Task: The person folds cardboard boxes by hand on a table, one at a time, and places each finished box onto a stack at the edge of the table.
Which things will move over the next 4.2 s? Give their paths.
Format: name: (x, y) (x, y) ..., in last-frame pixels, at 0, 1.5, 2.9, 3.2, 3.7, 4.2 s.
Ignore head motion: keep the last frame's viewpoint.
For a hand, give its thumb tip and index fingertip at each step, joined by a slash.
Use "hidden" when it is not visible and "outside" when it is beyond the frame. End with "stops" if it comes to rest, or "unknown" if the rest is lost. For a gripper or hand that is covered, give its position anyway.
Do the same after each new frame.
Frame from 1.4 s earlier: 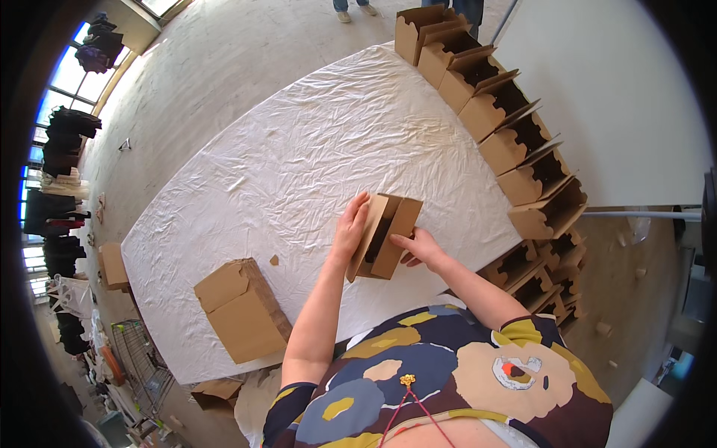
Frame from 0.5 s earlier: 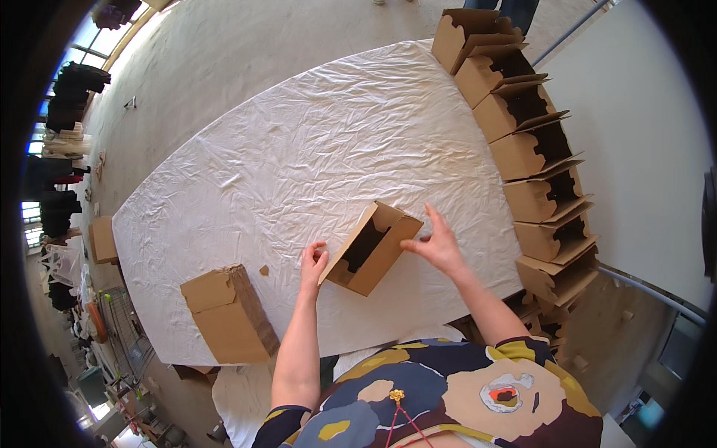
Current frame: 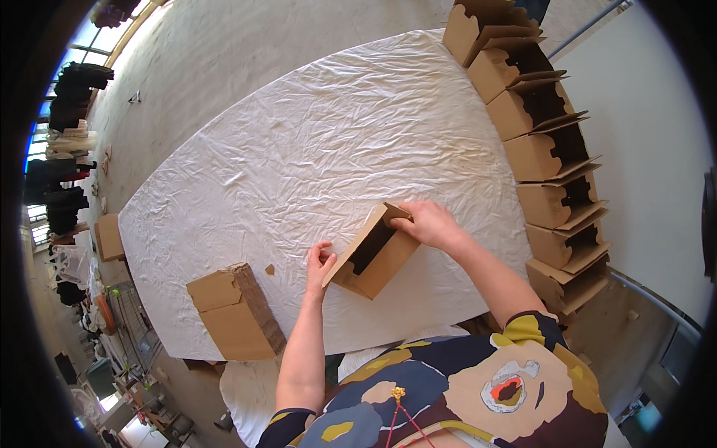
brown cardboard box: (372, 251) (413, 46) (395, 151) (404, 145) stops
left hand: (335, 255)/(329, 244) (340, 256)/(335, 245) (348, 133)/(335, 121) (367, 143)/(351, 125) (368, 151)/(357, 127) (372, 143)/(362, 135)
right hand: (394, 224)/(405, 216) (453, 104)/(460, 98) (440, 139)/(444, 124) (440, 127)/(447, 108) (440, 131)/(445, 110) (444, 127)/(443, 109)

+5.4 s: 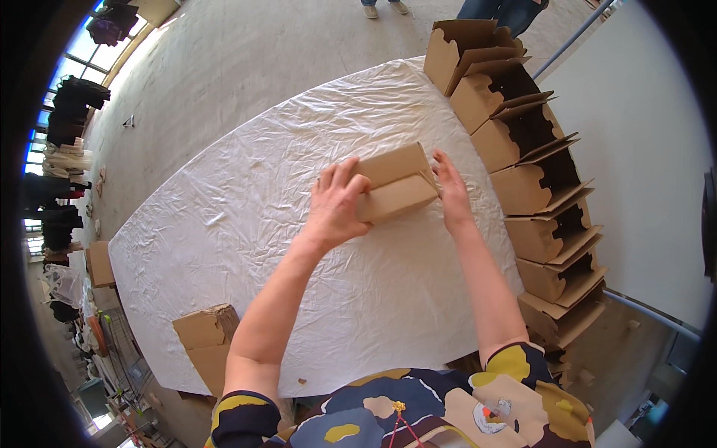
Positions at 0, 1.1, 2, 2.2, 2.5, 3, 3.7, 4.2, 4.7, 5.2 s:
brown cardboard box: (391, 183) (390, 70) stops
brown cardboard box: (205, 346) (205, 346) (205, 346) (205, 346) (217, 356) (221, 358) (263, 371) (290, 386) (293, 382) (303, 380)
left hand: (365, 222)/(364, 189) (387, 135)/(375, 109) (223, 361)/(200, 358) (223, 358)/(198, 352) (221, 356)/(190, 342) (214, 345)/(199, 333) (242, 385)/(244, 376) (291, 376)/(290, 364) (282, 380)/(258, 349) (299, 395)/(271, 368)
right hand: (438, 167)/(435, 154) (438, 211)/(433, 207) (343, 333)/(341, 329) (318, 363)/(317, 357) (283, 372)/(281, 358) (275, 384)/(273, 365) (319, 373)/(326, 365) (299, 388)/(305, 357) (317, 370)/(319, 350) (324, 350)/(330, 339)

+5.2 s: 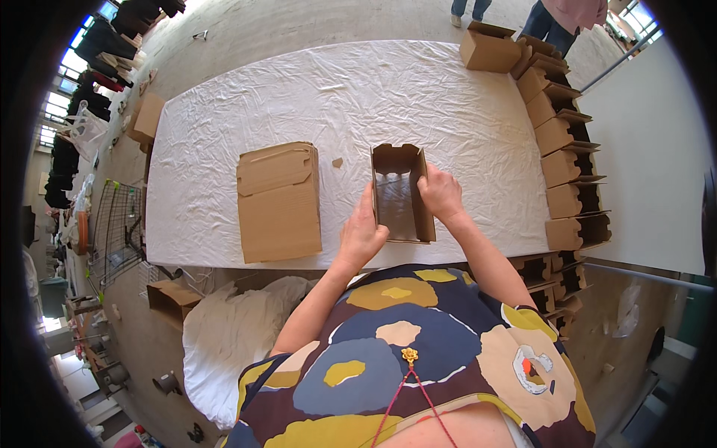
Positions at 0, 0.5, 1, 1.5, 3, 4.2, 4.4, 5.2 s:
brown cardboard box: (401, 194) (404, 184) (397, 177) (398, 176) (393, 181) (395, 181) (391, 181) (373, 187)
left hand: (380, 224)/(367, 183) (378, 181)/(375, 141) (386, 214)/(395, 206) (399, 221)/(403, 215) (374, 211)/(378, 204) (365, 190)/(346, 173) (357, 170)/(347, 150) (385, 215)/(383, 205)
right hand: (423, 178)/(427, 175) (429, 165)/(433, 165) (420, 159)/(424, 162) (419, 160)/(423, 161) (433, 176)/(435, 172) (439, 180)/(437, 171) (421, 204)/(428, 190) (409, 215)/(417, 202)

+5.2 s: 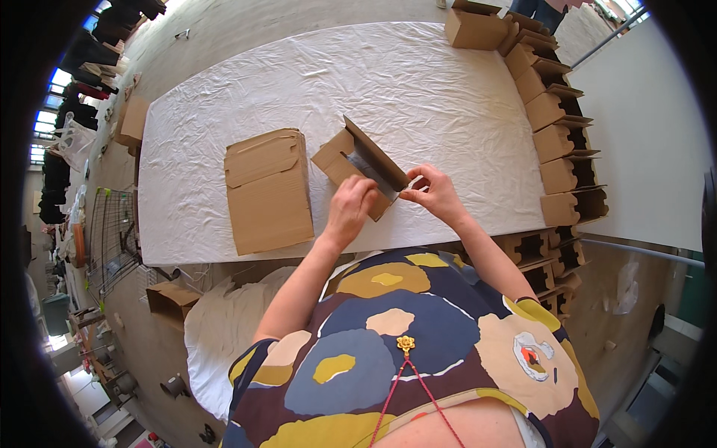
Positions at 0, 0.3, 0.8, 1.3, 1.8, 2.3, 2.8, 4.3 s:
brown cardboard box: (361, 168) (358, 166) (360, 168) (373, 167) (382, 168) (382, 169) (373, 174) (372, 180)
left hand: (375, 195)/(373, 186) (386, 214)/(381, 203) (372, 203)/(345, 164) (365, 192)/(340, 157) (360, 182)/(345, 170) (370, 208)/(364, 199) (358, 213)/(358, 200) (338, 196)/(320, 172)
right hand: (399, 194)/(407, 180) (397, 188)/(406, 180) (403, 173)/(406, 180) (390, 198)/(395, 158) (405, 193)/(406, 179) (418, 166)/(417, 147) (421, 181)/(419, 177) (408, 186)/(418, 186)

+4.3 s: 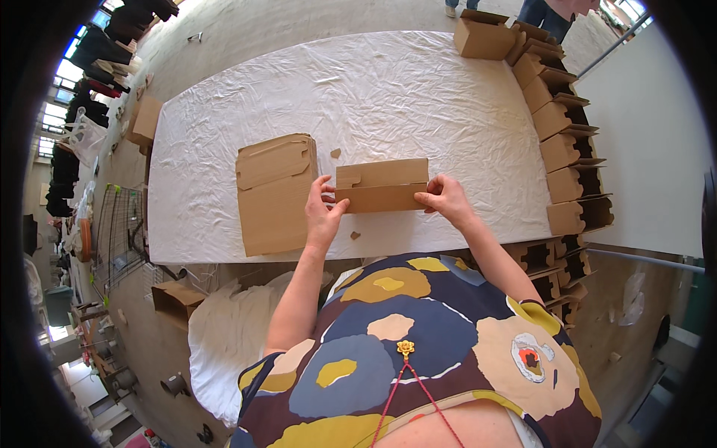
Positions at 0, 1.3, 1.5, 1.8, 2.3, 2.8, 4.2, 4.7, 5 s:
left hand: (348, 201)/(331, 177) (398, 219)/(399, 204) (392, 223)/(394, 211) (387, 223)/(388, 214) (386, 223)/(386, 215) (387, 218)/(384, 210) (376, 201)/(372, 195) (381, 192)/(367, 164) (356, 164)/(347, 150)
right hand: (417, 193)/(427, 194) (421, 196)/(417, 204) (411, 206)/(406, 206) (398, 219)/(393, 215) (392, 220)/(389, 215) (400, 228)/(396, 220) (421, 203)/(431, 181) (405, 212)/(414, 203) (410, 212)/(420, 193)

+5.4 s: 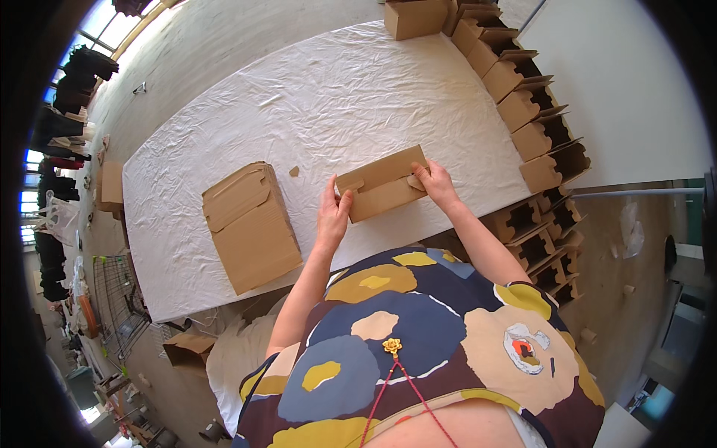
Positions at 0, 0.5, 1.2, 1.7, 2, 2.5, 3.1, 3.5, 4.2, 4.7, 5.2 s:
brown cardboard box: (382, 184) (378, 180) (380, 181) (380, 180) (377, 183) (396, 122) (396, 154) (383, 155) stops
left hand: (350, 191)/(332, 176) (330, 181)/(320, 171) (224, 219)/(220, 214) (342, 181)/(336, 171) (340, 180)/(333, 170) (319, 159)/(331, 143) (346, 142)/(341, 136) (348, 167)/(337, 160) (358, 174)/(338, 154) (351, 165)/(340, 152) (356, 165)/(336, 149)
right hand: (409, 168)/(416, 158) (418, 157)/(413, 154) (528, 127)/(512, 121) (413, 157)/(415, 143) (412, 165)/(414, 140) (463, 116)/(451, 116) (441, 117)/(427, 128) (425, 144)/(421, 143) (420, 143)/(420, 141) (426, 135)/(419, 137) (408, 147)/(405, 143)

